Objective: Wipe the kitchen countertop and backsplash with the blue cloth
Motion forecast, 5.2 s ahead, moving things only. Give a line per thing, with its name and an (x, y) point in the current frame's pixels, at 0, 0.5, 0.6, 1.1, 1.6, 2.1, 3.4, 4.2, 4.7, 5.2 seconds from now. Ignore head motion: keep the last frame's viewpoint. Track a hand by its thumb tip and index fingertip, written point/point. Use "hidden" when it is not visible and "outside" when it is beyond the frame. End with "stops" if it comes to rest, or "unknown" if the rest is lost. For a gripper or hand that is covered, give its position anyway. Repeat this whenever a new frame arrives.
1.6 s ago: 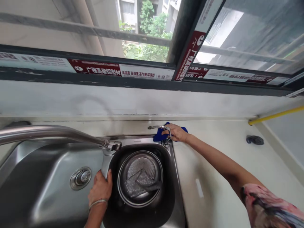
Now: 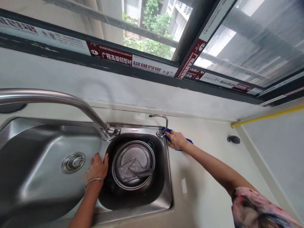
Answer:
blue cloth: (175, 137) (176, 160) (175, 146) (174, 136) (178, 179) (172, 132) (174, 157) (174, 156) (173, 139) (166, 125)
right hand: (169, 141)/(166, 133) (174, 166)/(167, 157) (172, 153)/(167, 145) (170, 139)/(166, 131) (176, 190)/(168, 177) (170, 136)/(166, 129) (172, 162)/(167, 154) (172, 163)/(167, 154) (171, 141)/(167, 134) (166, 127)/(162, 122)

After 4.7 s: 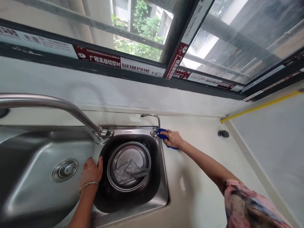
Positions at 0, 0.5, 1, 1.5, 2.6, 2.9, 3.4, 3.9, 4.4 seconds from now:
blue cloth: (167, 137) (159, 125) (160, 127) (152, 124) (163, 126) (152, 124) (144, 124) (146, 125) (141, 125)
left hand: (101, 157)/(91, 159) (100, 157)/(90, 160) (100, 158)/(91, 161) (100, 159)/(89, 163) (100, 159)/(88, 164) (99, 158)/(87, 165) (100, 158)/(90, 162) (99, 158)/(94, 160) (98, 158)/(92, 160)
right hand: (164, 139)/(160, 133) (159, 126)/(155, 122) (149, 128)/(148, 124) (139, 128)/(138, 125) (149, 129)/(149, 127) (136, 128)/(135, 126) (158, 117)/(155, 117) (132, 133)/(130, 128) (128, 128)/(128, 125)

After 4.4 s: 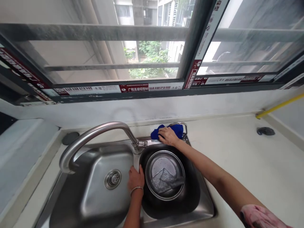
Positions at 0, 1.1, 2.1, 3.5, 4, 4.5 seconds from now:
blue cloth: (169, 132) (148, 132) (179, 131) (168, 131) (185, 129) (180, 130)
right hand: (159, 136)/(158, 133) (132, 140)/(132, 135) (169, 134)/(168, 133) (158, 136)/(156, 132) (174, 133)/(172, 131) (172, 136)/(170, 133)

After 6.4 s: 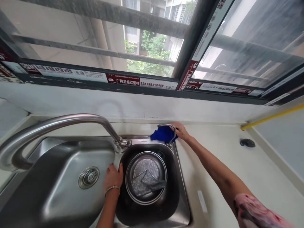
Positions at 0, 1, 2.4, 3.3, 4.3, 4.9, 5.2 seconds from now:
blue cloth: (164, 134) (177, 139) (181, 147) outside (181, 148) (188, 164) (198, 210)
left hand: (120, 164)/(113, 166) (121, 164)/(114, 166) (122, 163)/(114, 165) (123, 166)/(117, 165) (119, 182)/(112, 177) (120, 180)/(112, 176) (121, 180)/(113, 176)
right hand: (170, 127)/(167, 128) (173, 138)/(175, 136) (176, 137)/(172, 131) outside/(193, 214) (177, 132)/(178, 129) (183, 150)/(181, 143) (188, 193)/(184, 181)

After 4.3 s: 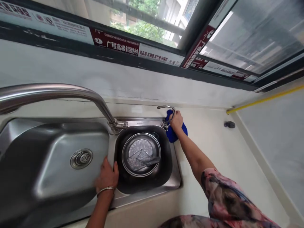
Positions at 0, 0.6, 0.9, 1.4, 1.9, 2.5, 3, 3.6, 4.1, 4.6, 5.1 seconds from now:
blue cloth: (175, 129) (180, 143) (186, 177) (205, 204) (187, 155) (188, 185) (146, 205) (182, 192) (140, 213) (135, 220) outside
left hand: (115, 161)/(106, 158) (116, 160)/(106, 156) (117, 160)/(108, 156) (117, 161)/(108, 157) (117, 161)/(108, 158) (118, 161)/(109, 157) (118, 161)/(110, 158) (118, 161)/(109, 158) (103, 168)/(106, 164) outside outside
right hand: (172, 114)/(172, 111) (176, 131)/(175, 125) (179, 166)/(177, 157) (198, 191)/(193, 179) (182, 143)/(179, 136) (174, 177)/(171, 172) (125, 208)/(125, 197) (172, 199)/(167, 187) (114, 218)/(113, 204) (129, 220)/(126, 203) outside/(86, 219)

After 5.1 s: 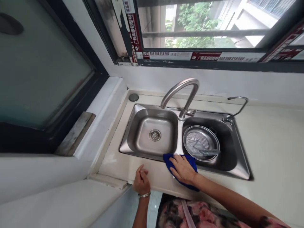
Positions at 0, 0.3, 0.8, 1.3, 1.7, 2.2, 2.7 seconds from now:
blue cloth: (181, 169) (159, 162) (126, 151) (121, 116) (120, 152) (134, 153) (128, 140)
left hand: (141, 170)/(142, 165) (142, 176)/(146, 174) (145, 178)/(149, 175) stops
right hand: (171, 168)/(169, 160) (149, 163)/(146, 157) (120, 153)/(118, 150) (122, 117)/(122, 113) (114, 164)/(112, 160) (133, 158)/(132, 153) (125, 143)/(126, 139)

